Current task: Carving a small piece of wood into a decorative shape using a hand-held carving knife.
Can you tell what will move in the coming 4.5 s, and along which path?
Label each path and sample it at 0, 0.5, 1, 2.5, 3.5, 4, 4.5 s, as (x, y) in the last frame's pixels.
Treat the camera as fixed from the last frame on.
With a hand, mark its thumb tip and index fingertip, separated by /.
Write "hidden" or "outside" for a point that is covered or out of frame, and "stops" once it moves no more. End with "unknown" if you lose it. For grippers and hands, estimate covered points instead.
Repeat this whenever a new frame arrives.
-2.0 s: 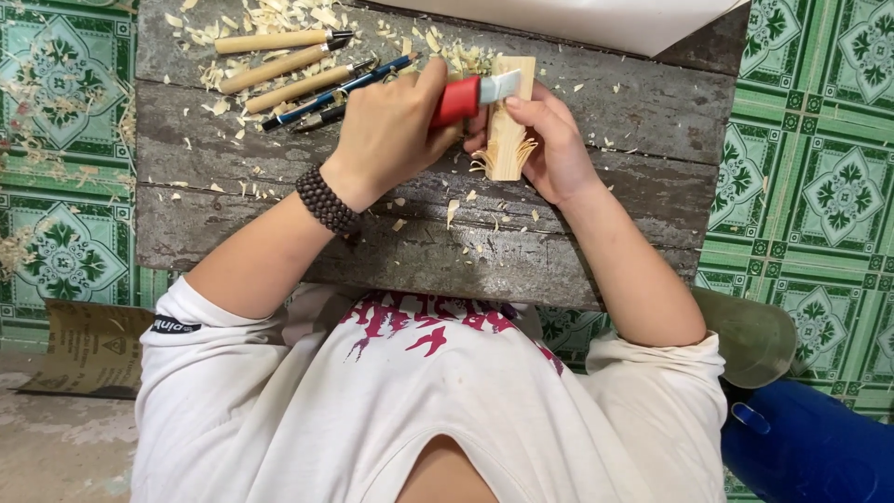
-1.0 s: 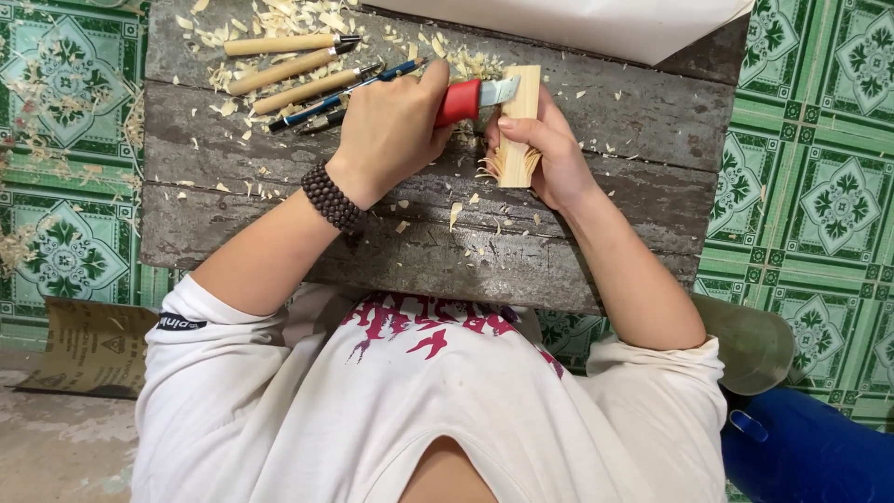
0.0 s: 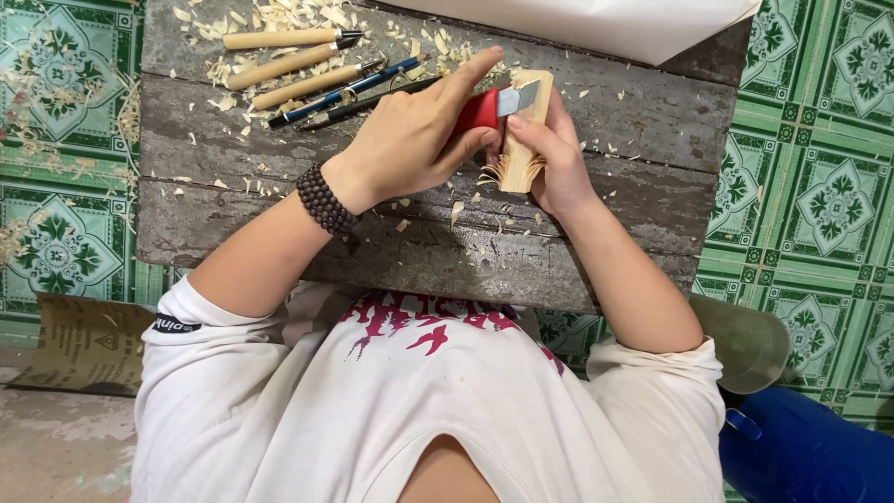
red-handled utility knife: (476, 112) (474, 110) (484, 110) (483, 119) (479, 124) stops
left hand: (493, 130)/(488, 46) (484, 122)/(458, 93) (479, 126)/(473, 82) (473, 132)/(467, 95) (479, 139)/(464, 108) stops
right hand: (515, 127)/(510, 83) (500, 137)/(504, 94) (502, 140)/(515, 82) (491, 148)/(522, 90) (502, 151)/(515, 89) (492, 160)/(509, 98) (491, 162)/(523, 55)

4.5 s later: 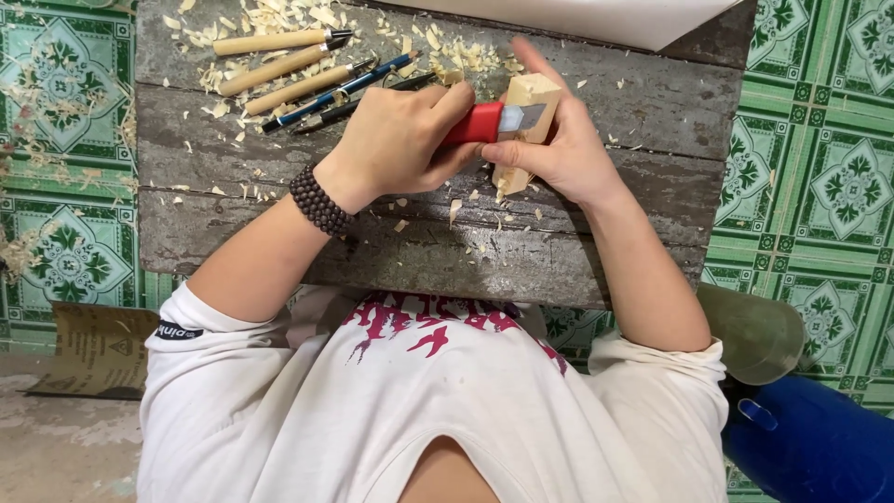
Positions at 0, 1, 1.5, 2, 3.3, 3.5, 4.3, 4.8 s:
left hand: (473, 135)/(460, 102) (479, 128)/(464, 100) (470, 137)/(455, 108) (471, 127)/(455, 105) (473, 121)/(457, 85) (466, 128)/(450, 95) (463, 139)/(444, 116) (467, 126)/(453, 90)
right hand: (488, 156)/(519, 45) (489, 137)/(505, 96) (485, 148)/(511, 80) (487, 131)/(505, 91) (484, 131)/(502, 72) (480, 144)/(506, 66) (483, 155)/(512, 70) (482, 136)/(514, 76)

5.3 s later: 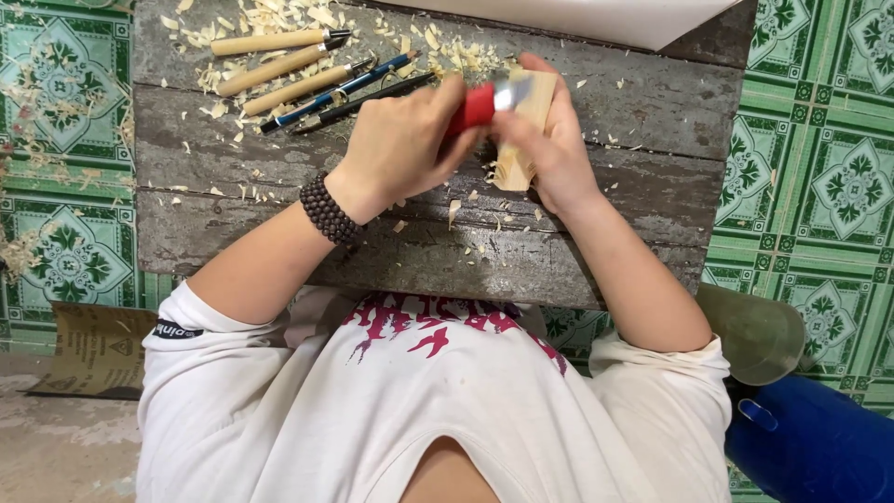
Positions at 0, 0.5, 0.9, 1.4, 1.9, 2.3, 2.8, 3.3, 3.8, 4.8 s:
red-handled utility knife: (474, 108) (456, 101) (465, 114) (434, 99) (443, 112) (465, 124) (460, 122) (458, 115) (463, 112) (461, 98)
small pale wood block: (524, 127) (548, 101) (534, 103) (486, 145) (492, 138) (519, 105) (520, 105) (519, 110) (522, 116) (526, 126)
left hand: (470, 113)/(451, 94) (487, 119)/(465, 86) (475, 133)/(477, 114) (456, 121)/(458, 93) (470, 127)/(473, 105) (459, 133)/(455, 101) (446, 134)/(445, 102) (446, 121)/(439, 93) (449, 117)/(438, 83) (457, 115)/(438, 81)
right hand: (504, 122)/(521, 54) (590, 76)/(582, 41) (571, 93)/(576, 51) (486, 154)/(475, 88) (490, 155)/(482, 84) (520, 129)/(520, 47) (524, 130)/(526, 44) (518, 134)/(520, 52) (480, 148)/(519, 63) (488, 128)/(519, 88)

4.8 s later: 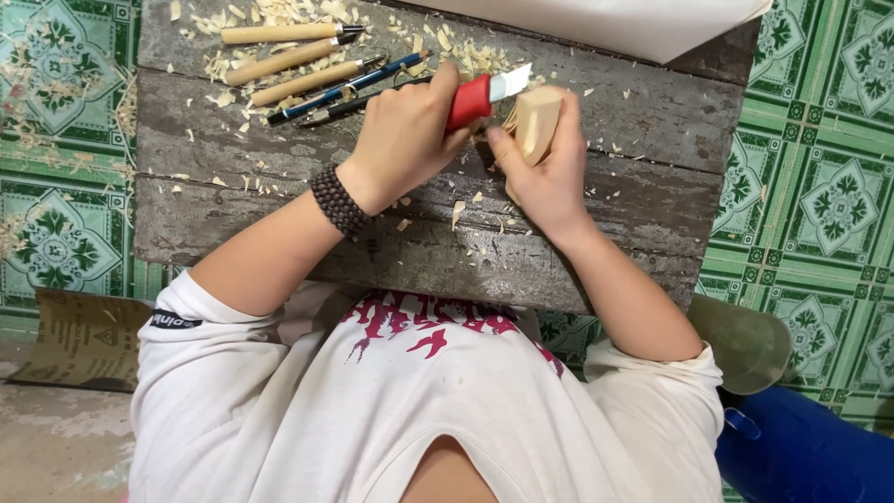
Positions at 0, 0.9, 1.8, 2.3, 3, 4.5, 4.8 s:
red-handled utility knife: (469, 101) (475, 121) (478, 120) (479, 122) (471, 112) (472, 122) (480, 125)
right hand: (496, 131)/(529, 93) (511, 133)/(538, 85) (481, 147)/(539, 75) (482, 139)/(531, 89) (482, 148)/(529, 81) (489, 141)/(522, 86) (476, 151)/(526, 85)

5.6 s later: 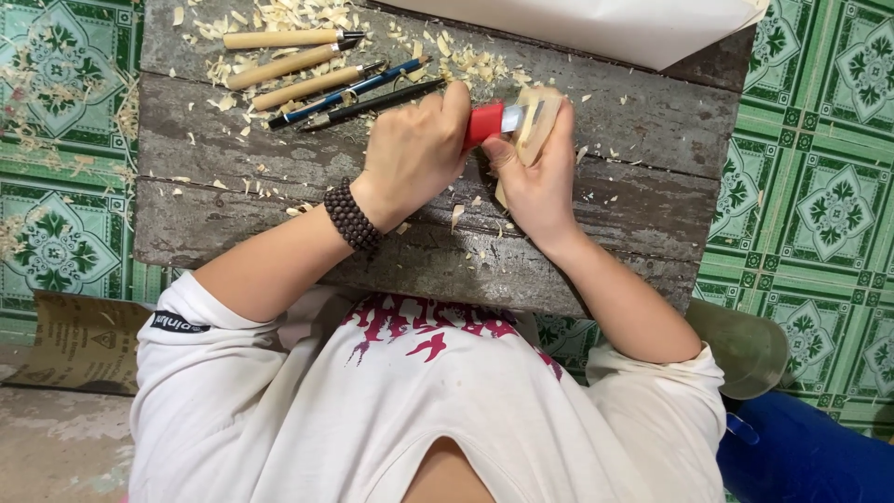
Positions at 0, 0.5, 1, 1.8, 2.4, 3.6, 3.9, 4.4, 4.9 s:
red-handled utility knife: (483, 123) (471, 116) (474, 122) (476, 129) (476, 133) (484, 126) (497, 104) (438, 111) (461, 103)
left hand: (469, 109)/(449, 109) (446, 119)/(439, 97) (450, 118)/(440, 99) (458, 117)/(442, 102) (455, 136)/(448, 110) (462, 121)/(449, 110) (476, 95)/(461, 87) (470, 90)/(471, 123) (445, 110)/(434, 82)
right hand: (493, 134)/(523, 96) (479, 143)/(520, 86) (491, 144)/(509, 85) (479, 160)/(532, 72) (476, 158)/(539, 74) (481, 139)/(536, 85) (498, 128)/(544, 85) (506, 127)/(526, 75) (505, 128)/(530, 75)

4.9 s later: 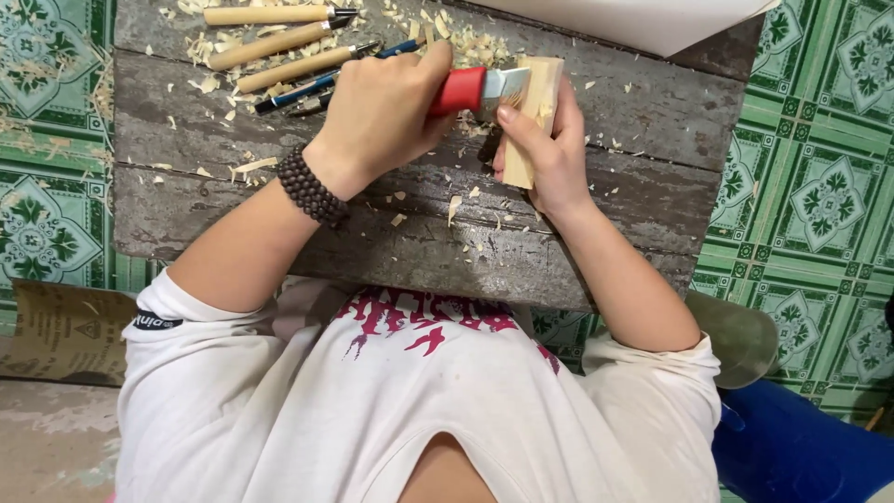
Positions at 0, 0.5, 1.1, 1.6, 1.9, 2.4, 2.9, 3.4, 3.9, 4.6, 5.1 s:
red-handled utility knife: (461, 91) (469, 105) (481, 120) (483, 130) (472, 118) (481, 119) (439, 72) (481, 116) (480, 115) (497, 96) (504, 90)
small pale wood block: (532, 120) (528, 123) (543, 119) (537, 130) (522, 129) (530, 118) (505, 149) (525, 128) (533, 119) (536, 107) (540, 105)
left hand: (444, 97)/(433, 68) (446, 106)/(436, 77) (467, 116)/(452, 95) (467, 147)/(472, 119) (441, 101)/(435, 86) (456, 117)/(450, 95) (452, 97)/(459, 94) (455, 114)/(449, 94) (460, 113)/(449, 87) (480, 73)/(455, 75) (474, 66)/(458, 63)
right hand: (506, 117)/(532, 62) (505, 126)/(509, 80) (520, 135)/(543, 93) (515, 135)/(535, 95) (499, 138)/(523, 77) (509, 138)/(543, 78) (479, 154)/(493, 104) (500, 141)/(529, 80) (479, 144)/(534, 85) (494, 113)/(527, 82) (504, 104)/(528, 84)

